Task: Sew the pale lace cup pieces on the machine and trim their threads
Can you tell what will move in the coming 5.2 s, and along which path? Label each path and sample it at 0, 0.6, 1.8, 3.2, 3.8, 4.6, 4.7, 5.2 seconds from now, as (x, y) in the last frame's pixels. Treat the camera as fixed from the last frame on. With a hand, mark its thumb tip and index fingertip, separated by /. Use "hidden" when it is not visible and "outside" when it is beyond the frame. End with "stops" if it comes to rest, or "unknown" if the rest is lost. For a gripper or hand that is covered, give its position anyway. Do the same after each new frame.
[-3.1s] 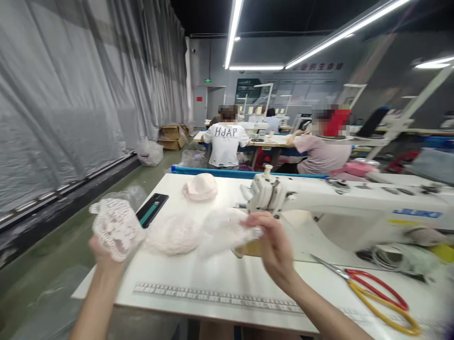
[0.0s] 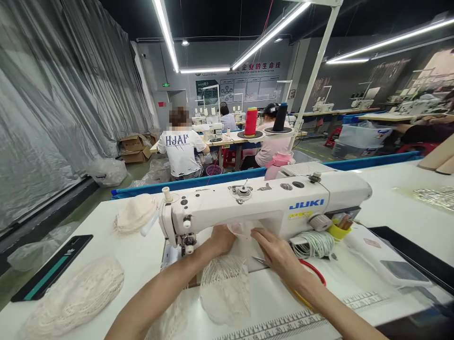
sheer mesh lining piece: (241, 230) outside (229, 281) (271, 295) outside outside outside outside
left hand: (240, 233)/(246, 226) (280, 308)/(278, 307) (212, 282)/(216, 281) (240, 233)/(245, 229) outside outside outside outside
right hand: (263, 241)/(250, 239) outside (242, 265)/(244, 269) (301, 264)/(291, 261) outside outside outside outside

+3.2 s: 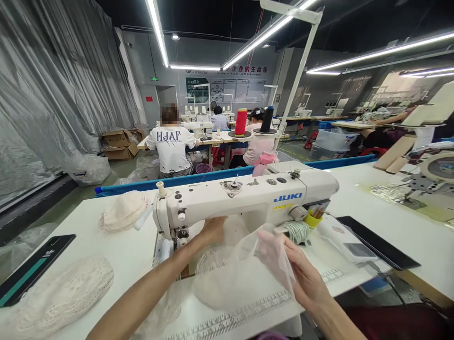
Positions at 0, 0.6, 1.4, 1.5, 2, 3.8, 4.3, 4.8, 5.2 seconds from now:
sheer mesh lining piece: (257, 276) outside outside outside outside (333, 240) (329, 243) stops
left hand: (230, 225)/(234, 221) outside outside outside outside unknown
right hand: (282, 245)/(274, 244) outside/(214, 339) (182, 336)/outside (182, 332)/(192, 338) outside (340, 222)/(339, 217) (250, 259)/(245, 254) unknown

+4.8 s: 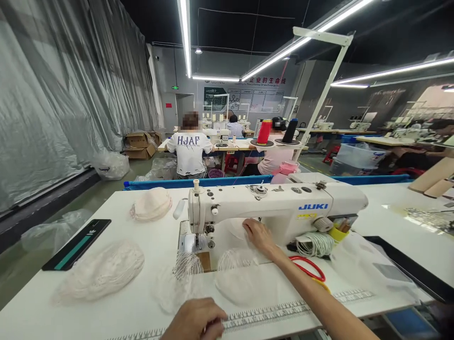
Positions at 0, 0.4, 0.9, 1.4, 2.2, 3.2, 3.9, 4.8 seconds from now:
pale lace cup piece: (177, 280) (177, 280) (177, 280) (177, 280) (177, 280) (177, 280) (177, 280) (193, 290)
sheer mesh lining piece: hidden (247, 237) (246, 232) (266, 262) (221, 302) (196, 319) (157, 315) (189, 292)
sheer mesh lining piece: hidden hidden hidden hidden hidden hidden outside (268, 257)
left hand: (221, 312)/(229, 313) (233, 236)/(241, 235) (243, 226)/(248, 229) (262, 244)/(269, 243) (205, 289)/(209, 295) (199, 312)/(193, 270) (177, 271)/(177, 280) (191, 253)/(193, 261)

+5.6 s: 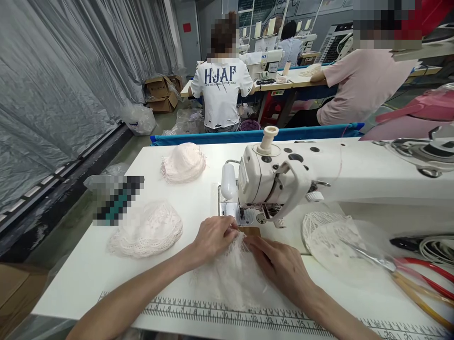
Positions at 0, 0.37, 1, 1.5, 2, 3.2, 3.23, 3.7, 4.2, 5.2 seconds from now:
pale lace cup piece: (233, 272) (233, 270) (238, 275) (240, 243) (237, 238) (248, 232) (248, 232) (248, 232) (249, 232) (241, 215)
sheer mesh lining piece: (227, 279) (227, 276) (235, 282) (238, 250) (236, 245) (246, 238) (246, 238) (246, 237) (247, 238) (235, 216)
left hand: (235, 230)/(236, 229) (233, 229)/(237, 223) (243, 246)/(238, 241) (239, 220)/(237, 224) (242, 224)/(239, 221) (241, 246)/(250, 250) (242, 247)/(249, 251) (246, 254)/(250, 260) (246, 256)/(256, 253) (243, 225)/(249, 222)
right hand: (256, 243)/(247, 242) (257, 241)/(246, 238) (253, 255)/(245, 254) (256, 233)/(248, 221) (252, 243)/(247, 225) (263, 253)/(258, 257) (263, 254)/(258, 258) (262, 264)/(260, 271) (262, 268)/(262, 275) (254, 238)/(245, 217)

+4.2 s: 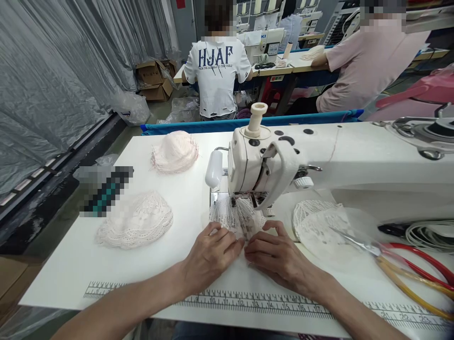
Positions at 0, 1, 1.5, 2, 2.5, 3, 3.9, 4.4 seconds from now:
pale lace cup piece: (238, 221) (231, 205) (232, 205) (232, 203) (218, 205) (215, 259) outside outside
sheer mesh lining piece: (237, 227) (225, 205) (224, 204) (222, 201) (205, 208) (210, 266) outside outside
left hand: (235, 244)/(245, 241) (234, 215)/(240, 211) (235, 220)/(238, 223) (229, 216)/(232, 221) (239, 245)/(227, 233) (221, 232)/(216, 221) outside/(248, 333) outside
right hand: (250, 256)/(250, 262) (243, 227)/(235, 207) (249, 237)/(242, 218) (250, 230)/(243, 217) (250, 221)/(245, 215) (229, 238)/(232, 227) outside outside

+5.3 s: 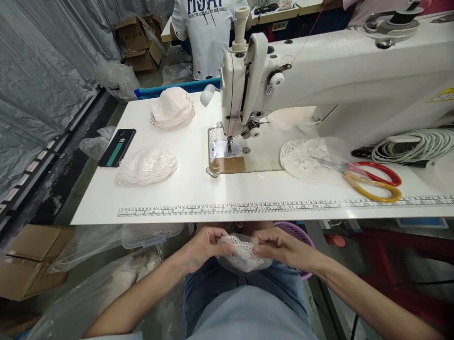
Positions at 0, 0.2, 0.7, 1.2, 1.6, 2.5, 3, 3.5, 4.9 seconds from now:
pale lace cup piece: (241, 252) (239, 252) (244, 248) (244, 250) (245, 254) (247, 257) (245, 255) (245, 255) (276, 290)
sheer mesh lining piece: (241, 259) (237, 258) (244, 253) (246, 254) (245, 259) (247, 262) (247, 259) (248, 260) (286, 292)
left hand: (236, 249)/(233, 247) (237, 246)/(240, 242) (242, 245)/(242, 247) (241, 256)/(241, 247) (238, 248)/(240, 252) (246, 251)/(242, 253) (248, 255)/(241, 251) (247, 251)/(237, 249) (266, 270)/(258, 263)
right hand: (253, 249)/(258, 259) (256, 251)/(260, 262) (253, 255)/(259, 261) (254, 252)/(263, 262) (253, 255)/(261, 265) (258, 267)/(260, 270) (257, 262)/(259, 267) (269, 274)/(264, 268) (322, 322)/(314, 327)

